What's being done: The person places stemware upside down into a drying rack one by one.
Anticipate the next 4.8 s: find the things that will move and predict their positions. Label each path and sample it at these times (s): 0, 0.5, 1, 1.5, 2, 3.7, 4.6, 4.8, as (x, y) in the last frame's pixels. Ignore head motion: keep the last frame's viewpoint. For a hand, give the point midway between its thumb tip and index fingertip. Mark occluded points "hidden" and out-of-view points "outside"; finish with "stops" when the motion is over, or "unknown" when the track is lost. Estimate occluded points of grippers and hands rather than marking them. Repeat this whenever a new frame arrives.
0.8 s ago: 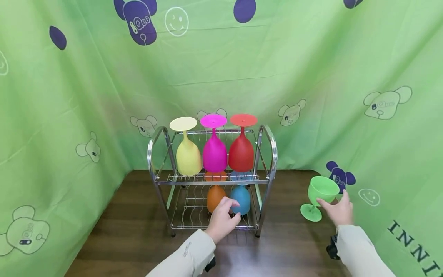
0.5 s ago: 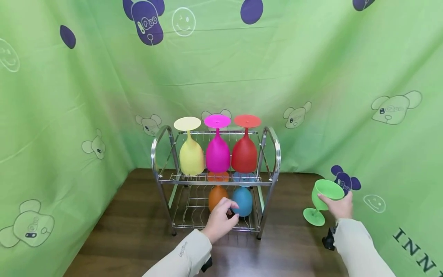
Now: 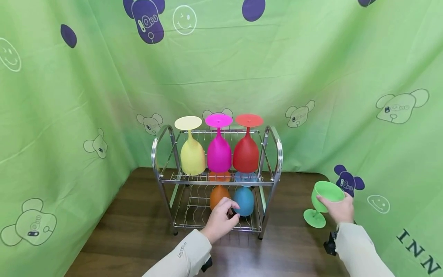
green plastic wine glass: (324, 202) (303, 217) (283, 234) (260, 239) (253, 237) (242, 224) (224, 223) (223, 227)
left hand: (251, 212) (255, 217) (267, 224) (273, 233) (266, 233) (232, 212) (217, 222) (213, 222)
right hand: (344, 194) (324, 210) (300, 230) (271, 238) (263, 237) (256, 222) (234, 219) (226, 227)

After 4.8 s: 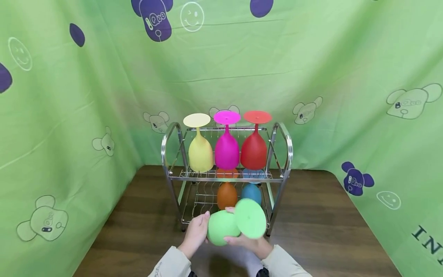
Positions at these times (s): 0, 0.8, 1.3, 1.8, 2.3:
green plastic wine glass: (232, 224) (208, 208) (206, 207) (201, 200) hidden
left hand: (222, 220) (185, 189) stops
right hand: (235, 224) (217, 206) (214, 206) (216, 199) unknown

